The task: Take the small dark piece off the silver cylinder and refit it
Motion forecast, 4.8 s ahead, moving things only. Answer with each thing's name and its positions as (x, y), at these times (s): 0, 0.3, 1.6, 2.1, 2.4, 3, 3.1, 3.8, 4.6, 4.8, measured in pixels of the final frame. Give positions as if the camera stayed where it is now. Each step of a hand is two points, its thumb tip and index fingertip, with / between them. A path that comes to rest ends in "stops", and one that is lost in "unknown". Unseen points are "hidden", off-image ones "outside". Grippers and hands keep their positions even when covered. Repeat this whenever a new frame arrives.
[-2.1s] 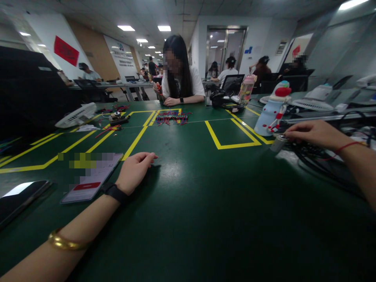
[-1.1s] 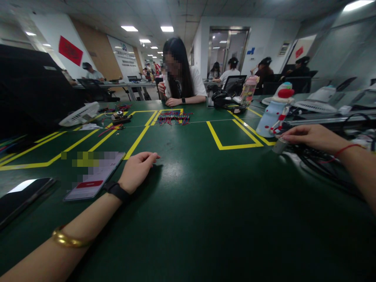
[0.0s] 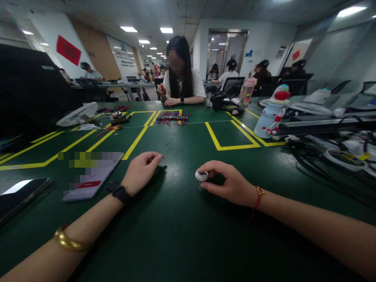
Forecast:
silver cylinder: (201, 179) (202, 180) hidden (274, 149) (274, 149) (274, 149) (274, 149) (274, 149) (202, 183) (202, 183)
left hand: (164, 156)/(166, 158) (200, 171)/(205, 170) (159, 155)/(161, 159) (160, 157)/(161, 160) (159, 157)/(161, 160) (159, 156)/(161, 160) (159, 157)/(161, 160) (159, 157)/(161, 160) (160, 156)/(161, 160) (170, 160)/(172, 160)
right hand: (205, 189)/(200, 171) (204, 192)/(203, 166) (256, 144)/(264, 137) (214, 176)/(209, 177) (259, 138)/(256, 134) (279, 141)/(277, 135) (277, 142)/(278, 135) (276, 147)/(283, 143) (208, 190)/(201, 179) (207, 192)/(202, 174)

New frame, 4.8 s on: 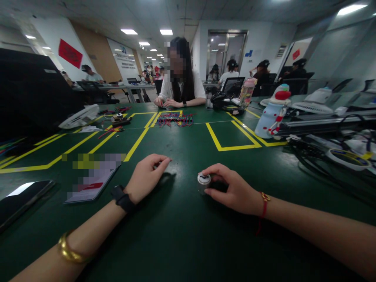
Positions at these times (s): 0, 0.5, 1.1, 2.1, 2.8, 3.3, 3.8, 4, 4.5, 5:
silver cylinder: (203, 183) (203, 183) (206, 181) (277, 151) (281, 148) (281, 148) (281, 148) (281, 148) (279, 148) (266, 144)
small dark piece: (204, 177) (206, 175) (199, 188) stops
left hand: (171, 160)/(174, 161) (204, 173)/(207, 173) (199, 187)/(200, 189) (158, 154)/(159, 159) (159, 155)/(160, 160) stops
right hand: (209, 192)/(203, 174) (207, 194)/(203, 171) (209, 192)/(202, 170) (267, 146)/(278, 137) (234, 151)/(230, 151) (281, 140)/(281, 138) (286, 140)/(285, 138) (283, 142)/(285, 140) (283, 145)/(285, 140) (266, 145)/(271, 140)

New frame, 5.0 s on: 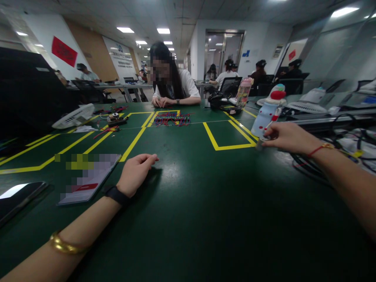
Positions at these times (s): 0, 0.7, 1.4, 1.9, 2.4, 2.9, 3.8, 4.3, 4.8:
silver cylinder: (262, 143) (202, 182) (203, 182) (233, 155) (272, 149) (276, 147) stops
left hand: (158, 155)/(159, 160) (194, 172)/(201, 169) (196, 187)/(195, 187) (172, 164)/(172, 165) (157, 157)/(159, 161) (162, 158)/(162, 163) stops
right hand: (262, 144)/(267, 139) (205, 195)/(204, 167) (206, 193)/(199, 174) (231, 159)/(232, 150) (265, 146)/(273, 143) (216, 170)/(209, 162) (278, 137)/(282, 139) (278, 139)/(283, 139) (278, 143)/(282, 140)

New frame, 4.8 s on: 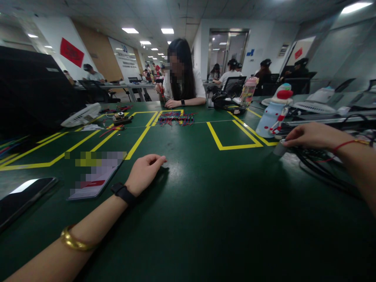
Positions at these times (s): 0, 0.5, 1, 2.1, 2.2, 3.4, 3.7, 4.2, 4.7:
silver cylinder: (280, 149) (271, 145) (206, 181) (237, 151) (252, 144) (279, 143) stops
left hand: (166, 158)/(165, 162) (166, 158)/(166, 162) (169, 157)/(170, 161) (180, 165)/(179, 165) (169, 157)/(169, 160) (158, 152)/(159, 158) stops
right hand: (283, 143)/(288, 140) (269, 142)/(276, 137) (211, 189)/(206, 175) (234, 156)/(237, 146) (246, 147)/(252, 139) (280, 134)/(283, 136) (283, 135)/(285, 138) (284, 131)/(286, 133) (276, 136)/(285, 137)

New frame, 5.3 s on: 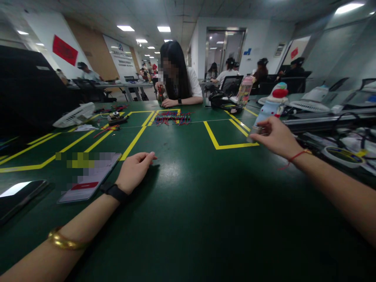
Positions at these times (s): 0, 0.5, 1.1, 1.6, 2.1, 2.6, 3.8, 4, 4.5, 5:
silver cylinder: (254, 134) (202, 181) (201, 181) (205, 179) (276, 144) (279, 142) stops
left hand: (155, 153)/(156, 159) (167, 156)/(168, 158) (198, 169)/(200, 169) (198, 187)/(200, 183) (157, 154)/(159, 154) (160, 155)/(161, 156) stops
right hand: (251, 138)/(257, 128) (206, 191)/(201, 175) (204, 193)/(201, 170) (207, 189)/(203, 169) (272, 141)/(279, 137) (198, 192)/(191, 183) (280, 131)/(285, 133) (281, 132)/(286, 134) (282, 134)/(287, 135) (278, 142)/(285, 136)

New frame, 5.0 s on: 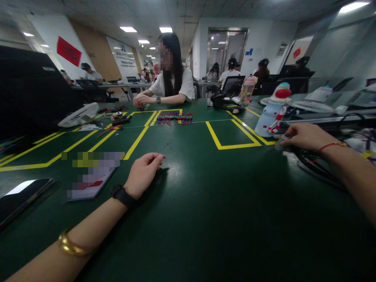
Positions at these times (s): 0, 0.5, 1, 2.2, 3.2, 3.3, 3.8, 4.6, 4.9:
silver cylinder: (281, 143) (200, 184) (201, 183) (205, 179) (265, 145) (269, 142) stops
small dark piece: hidden hidden (202, 175) (196, 180) (197, 186) (197, 186) hidden hidden hidden
left hand: (163, 156)/(165, 158) (163, 156)/(165, 158) (199, 170)/(203, 175) (197, 179)/(197, 178) (155, 152)/(159, 157) stops
right hand: (281, 143)/(287, 137) (206, 191)/(198, 179) (204, 194)/(201, 171) (207, 188)/(204, 173) (253, 141)/(265, 129) (232, 152)/(234, 142) (254, 133)/(253, 134) (271, 135)/(273, 136) (271, 134)/(276, 136)

